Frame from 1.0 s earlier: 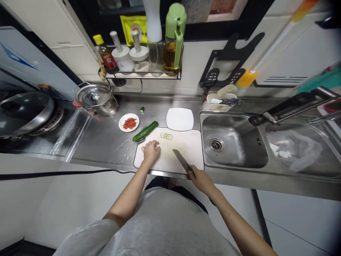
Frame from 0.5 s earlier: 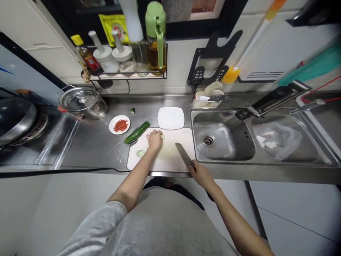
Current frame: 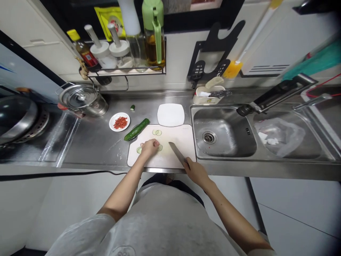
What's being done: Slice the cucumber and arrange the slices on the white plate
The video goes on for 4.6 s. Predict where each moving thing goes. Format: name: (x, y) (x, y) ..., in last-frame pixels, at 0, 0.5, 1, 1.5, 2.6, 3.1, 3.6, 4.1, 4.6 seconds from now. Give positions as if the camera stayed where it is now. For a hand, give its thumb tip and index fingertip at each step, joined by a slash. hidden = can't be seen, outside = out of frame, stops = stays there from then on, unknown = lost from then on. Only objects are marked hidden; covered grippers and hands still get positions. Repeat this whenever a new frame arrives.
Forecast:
black-handled kitchen knife: (181, 157) (169, 157) (169, 157) (169, 158) (170, 159) (174, 162) (174, 162) (178, 154) (183, 154)
thin cucumber slice: (160, 147) (158, 148) (158, 149) (158, 149) (158, 149) (159, 149) (143, 151) (139, 150) (139, 150)
left hand: (157, 146)/(158, 145) (154, 148)/(157, 146) (153, 148)/(157, 146) (154, 148)/(157, 146) (154, 149)/(156, 145) (155, 148)/(157, 148) (139, 151)/(141, 149) (153, 137)/(153, 133) (157, 132)/(159, 132)
right hand: (186, 163)/(186, 163) (175, 163)/(176, 163) (174, 163)/(175, 163) (174, 163)/(174, 162) (179, 166)/(176, 164) (182, 171)/(181, 169) (181, 170)/(180, 168) (182, 161)/(183, 157) (186, 160)/(187, 158)

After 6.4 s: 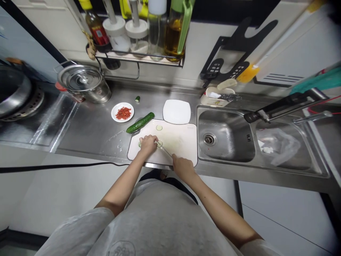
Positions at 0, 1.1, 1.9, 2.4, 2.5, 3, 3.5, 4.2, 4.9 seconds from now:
black-handled kitchen knife: (169, 154) (175, 160) (175, 160) (177, 158) (180, 156) (185, 156) (186, 155) (185, 156) (170, 152)
thin cucumber slice: (160, 144) (161, 145) (146, 146) (145, 145) stops
thin cucumber slice: (159, 127) (159, 127) (159, 127) (159, 127) (159, 127) (159, 127) (164, 127) (167, 140) (161, 141)
left hand: (155, 144)/(158, 142) (156, 143)/(158, 144) (143, 145)/(144, 145) (147, 143)/(147, 143) (150, 141)/(149, 140) (159, 129)/(158, 127) (160, 128)/(160, 126) (159, 140)/(165, 139) (157, 140)/(159, 137)
right hand: (176, 161)/(174, 159) (184, 170)/(181, 167) (184, 169)/(181, 168) (184, 165)/(183, 164) (185, 164)/(185, 161) (189, 163)/(189, 160) (190, 163)/(190, 160) (189, 164)/(189, 162) (176, 161)/(175, 160)

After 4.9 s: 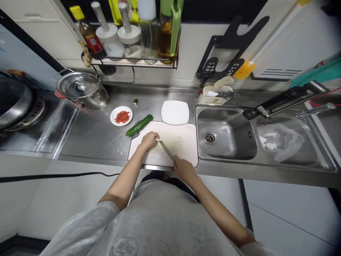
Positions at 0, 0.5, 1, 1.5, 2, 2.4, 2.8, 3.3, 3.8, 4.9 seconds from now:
black-handled kitchen knife: (169, 154) (169, 154) (168, 155) (168, 154) (167, 155) (167, 155) (169, 158) (179, 167) (202, 151) (198, 145)
right hand: (176, 162)/(175, 161) (175, 162)/(174, 161) (176, 162)/(175, 161) (175, 162)/(174, 161) (176, 163)/(174, 160) (176, 164)/(173, 160) (177, 170)/(175, 165) (186, 172)/(182, 170) (197, 146)/(199, 143) (198, 132)/(201, 130)

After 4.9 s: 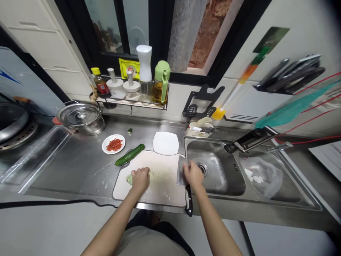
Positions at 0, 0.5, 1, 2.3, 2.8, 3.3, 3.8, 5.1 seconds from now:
square white plate: (166, 143) (166, 143) (165, 143) (158, 180) (158, 179) stops
left hand: (147, 174)/(149, 172) (147, 174)/(150, 172) (147, 173)/(150, 172) (141, 177)/(142, 171) (148, 185)/(151, 177) (151, 201)/(152, 181) (152, 195)/(151, 176) (151, 178)/(149, 177)
right hand: (185, 163)/(188, 161) (176, 143)/(176, 143) (174, 138)/(174, 141) (170, 174)/(172, 180) (171, 176)/(173, 175) (171, 176)/(175, 175) (171, 173)/(176, 172) (153, 176)/(151, 177)

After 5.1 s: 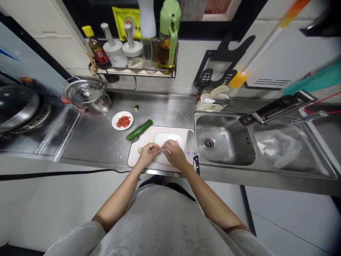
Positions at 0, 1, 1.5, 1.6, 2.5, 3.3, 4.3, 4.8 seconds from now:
thin cucumber slice: (161, 149) (168, 139) (169, 133) (169, 132) (169, 135) stops
left hand: (160, 150)/(159, 149) (167, 140)/(166, 135) (166, 138)/(168, 133) (166, 138)/(169, 132) (167, 137)/(168, 135) (167, 137)/(168, 134) (143, 153)/(143, 150) (143, 153)/(144, 149)
right hand: (163, 148)/(161, 149) (171, 141)/(169, 144) (170, 138)/(170, 139) (170, 138)/(171, 139) (168, 142)/(170, 139) (168, 143)/(169, 140) (178, 150)/(177, 148) (175, 152)/(174, 151)

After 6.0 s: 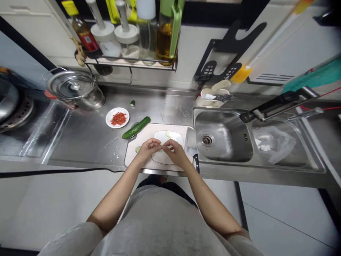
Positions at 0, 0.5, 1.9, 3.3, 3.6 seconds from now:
thin cucumber slice: (161, 146) (163, 150) (167, 136) stops
left hand: (161, 145)/(160, 142) (162, 142)/(167, 147) (166, 137)/(166, 135) stops
right hand: (163, 146)/(164, 148) (167, 146)/(167, 148) (171, 136)/(174, 137) stops

